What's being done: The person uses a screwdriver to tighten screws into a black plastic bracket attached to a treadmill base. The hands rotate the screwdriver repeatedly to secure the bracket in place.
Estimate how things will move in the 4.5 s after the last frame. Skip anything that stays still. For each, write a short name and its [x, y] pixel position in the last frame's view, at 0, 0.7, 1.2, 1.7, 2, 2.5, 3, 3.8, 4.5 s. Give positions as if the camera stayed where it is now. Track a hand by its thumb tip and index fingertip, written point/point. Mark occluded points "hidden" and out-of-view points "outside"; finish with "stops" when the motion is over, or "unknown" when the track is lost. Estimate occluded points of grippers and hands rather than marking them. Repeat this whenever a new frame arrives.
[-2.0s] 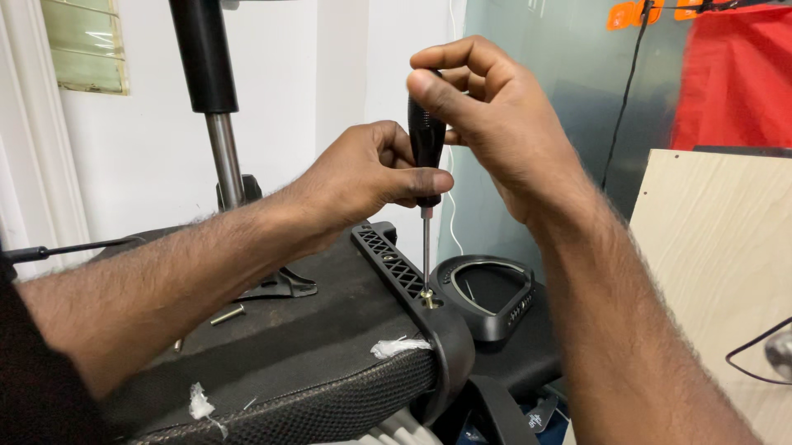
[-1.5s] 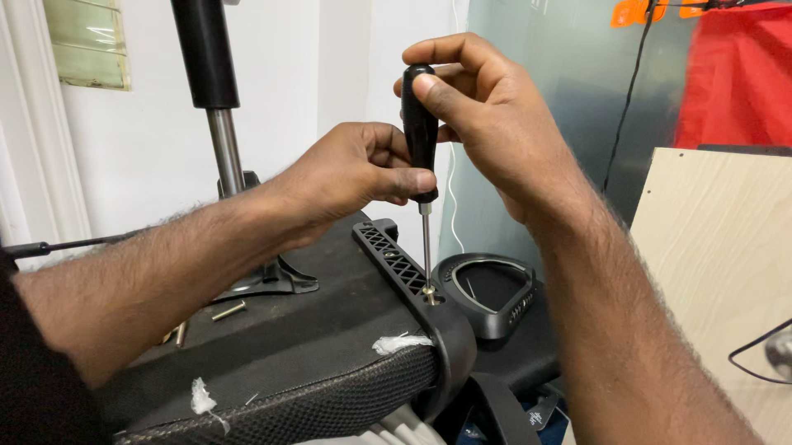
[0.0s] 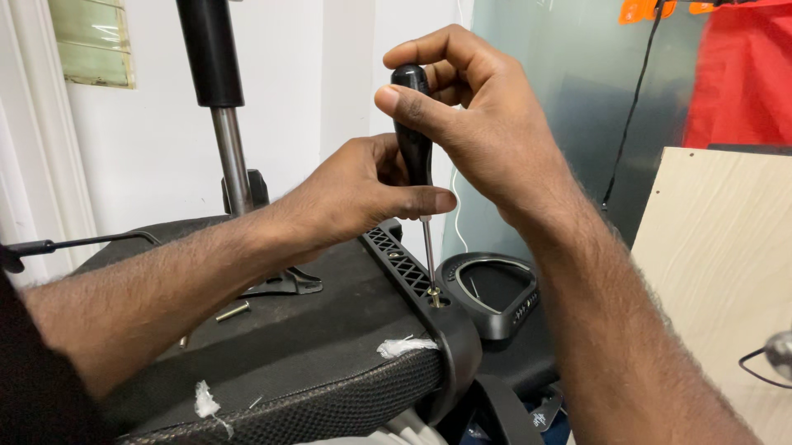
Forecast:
left hand: [450, 202]/[427, 199] [438, 198]/[418, 189] [435, 200]/[418, 191] [435, 192]/[419, 181] [425, 184]/[438, 164] [428, 174]/[433, 167] [433, 186]/[424, 179] [427, 181]/[436, 178] [425, 175]/[421, 166]
right hand: [389, 94]/[393, 66] [381, 108]/[382, 71] [391, 94]/[398, 65] [396, 91]/[401, 66] [410, 84]/[402, 59] [401, 88]/[397, 63] [389, 92]/[392, 64] [401, 77]/[384, 57] [401, 72]/[392, 60]

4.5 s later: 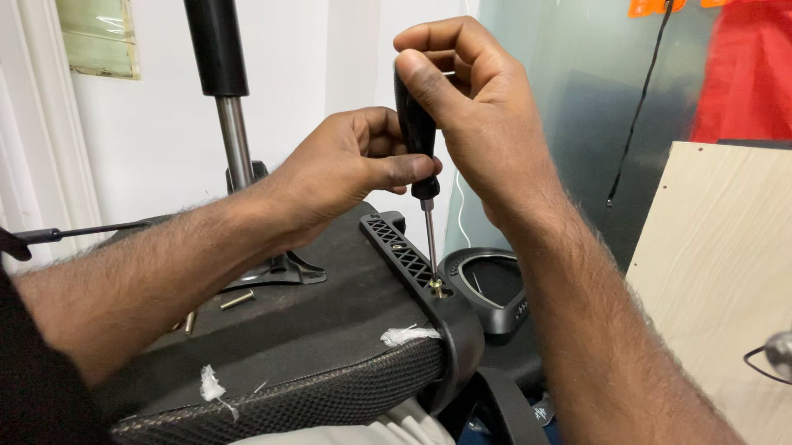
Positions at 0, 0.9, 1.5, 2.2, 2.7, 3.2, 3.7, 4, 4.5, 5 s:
black-handled screwdriver: [423, 167] [411, 171] [410, 172] [410, 176] [409, 180] [408, 178] [406, 181] [411, 183] [408, 179] [408, 176]
left hand: [430, 165]/[426, 158] [423, 145]/[428, 145] [412, 136]/[426, 136] [401, 139]/[417, 135] [405, 150]/[416, 150] [398, 142]/[413, 129] [402, 149]/[416, 136] [407, 160]/[407, 145] [407, 164]/[411, 146] [413, 172]/[416, 173]
right hand: [408, 59]/[400, 47] [382, 76]/[379, 54] [380, 76]/[375, 58] [399, 68]/[383, 68] [385, 76]/[373, 71] [381, 72]/[370, 56] [360, 86]/[360, 63] [365, 87]/[367, 65] [370, 76]/[357, 53] [387, 69]/[368, 51]

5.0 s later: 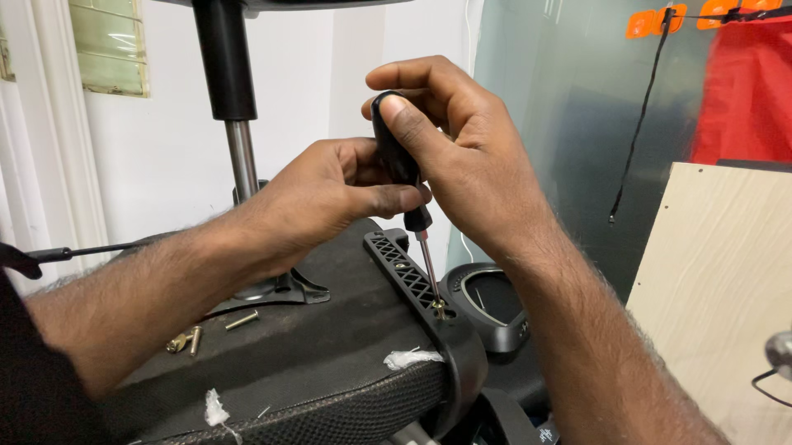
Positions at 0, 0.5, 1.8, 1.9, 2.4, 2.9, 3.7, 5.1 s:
black-handled screwdriver: [412, 199] [413, 196] [408, 199] [409, 198] [414, 195] [457, 178] [486, 174] [387, 148]
brass screw: [439, 309] [440, 307] [441, 307] [440, 306] [441, 305] [441, 304] [324, 280] [228, 332]
left hand: [417, 195]/[420, 194] [416, 198]/[420, 193] [421, 213]/[416, 202] [421, 210]/[417, 202] [432, 215]/[412, 210] [436, 310]/[433, 288] [327, 269]/[330, 272] [385, 167]/[386, 172]
right hand: [393, 101]/[375, 83] [400, 103]/[380, 85] [354, 145]/[362, 106] [360, 140]/[366, 99] [370, 129]/[377, 95] [486, 81]/[467, 58] [526, 80]/[517, 59] [385, 99]/[389, 90]

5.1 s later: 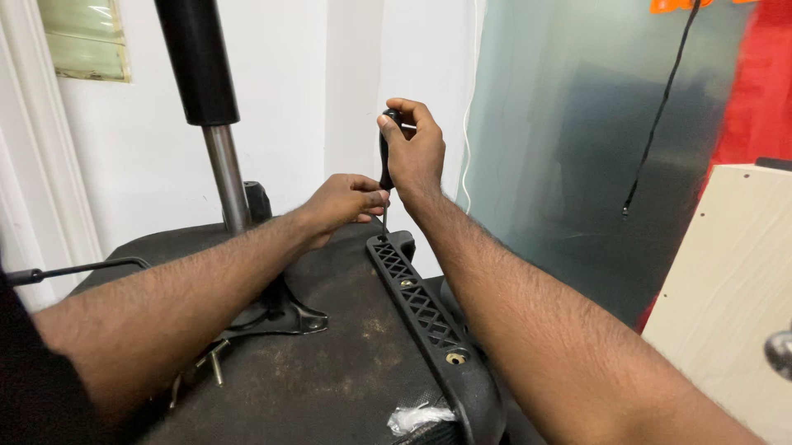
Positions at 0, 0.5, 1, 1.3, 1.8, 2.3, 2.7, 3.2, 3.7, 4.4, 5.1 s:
black-handled screwdriver: [386, 172] [384, 174] [385, 178] [386, 178] [380, 186] [384, 185] [382, 191] stops
small metal screw: [385, 236] [382, 239] [381, 243] [380, 242] [378, 251] stops
left hand: [385, 193]/[385, 195] [380, 194]/[385, 198] [379, 195]/[383, 199] [379, 197]/[383, 201] [378, 185]/[382, 181] [388, 180]/[384, 176] [386, 162]/[384, 166] [388, 168]/[377, 171] [384, 170]/[381, 173] [387, 170]/[385, 175] [389, 173]/[372, 171]
right hand: [384, 118]/[389, 106] [382, 122]/[387, 110] [384, 124]/[391, 113] [387, 126]/[389, 112] [386, 131]/[378, 119] [376, 126]/[391, 120] [388, 134]/[384, 125] [377, 140]/[386, 130] [392, 140]/[387, 130] [377, 144]/[380, 131] [368, 138]/[377, 128]

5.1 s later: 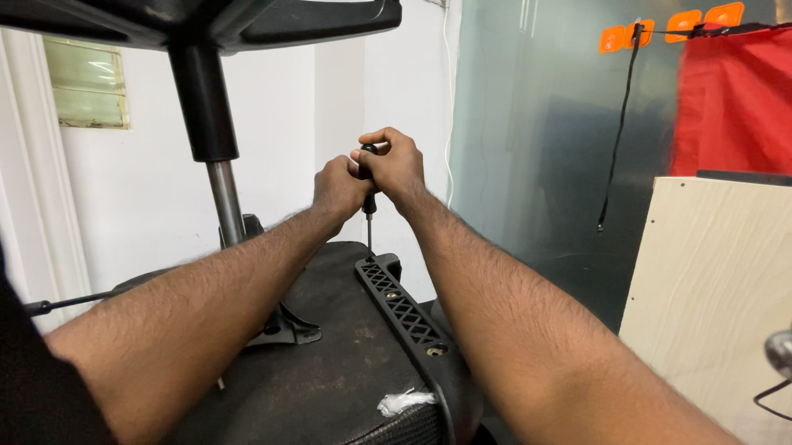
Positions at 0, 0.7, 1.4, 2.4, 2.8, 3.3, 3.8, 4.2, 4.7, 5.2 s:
right hand: [359, 153]/[367, 144] [354, 154]/[351, 143] [366, 151]/[362, 145] [366, 154]/[360, 147] [355, 152]/[369, 144] [370, 149]/[360, 141] [361, 154]/[365, 146] [367, 150]/[359, 140] [364, 148]/[360, 142] [349, 149]/[350, 142]

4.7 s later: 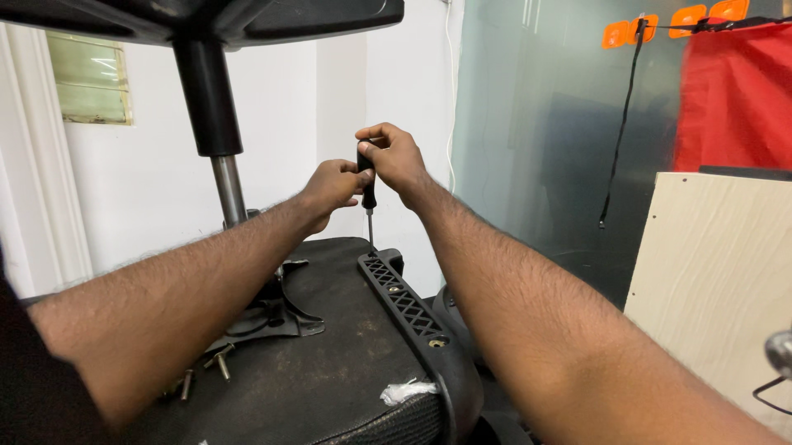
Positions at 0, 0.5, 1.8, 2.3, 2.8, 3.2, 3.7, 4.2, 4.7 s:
right hand: [365, 144]/[360, 139] [349, 145]/[351, 138] [362, 144]/[356, 137] [355, 144]/[362, 141] [352, 148]/[353, 144] [356, 149]/[356, 143] [341, 154]/[351, 144] [363, 148]/[354, 142] [352, 146]/[354, 142]

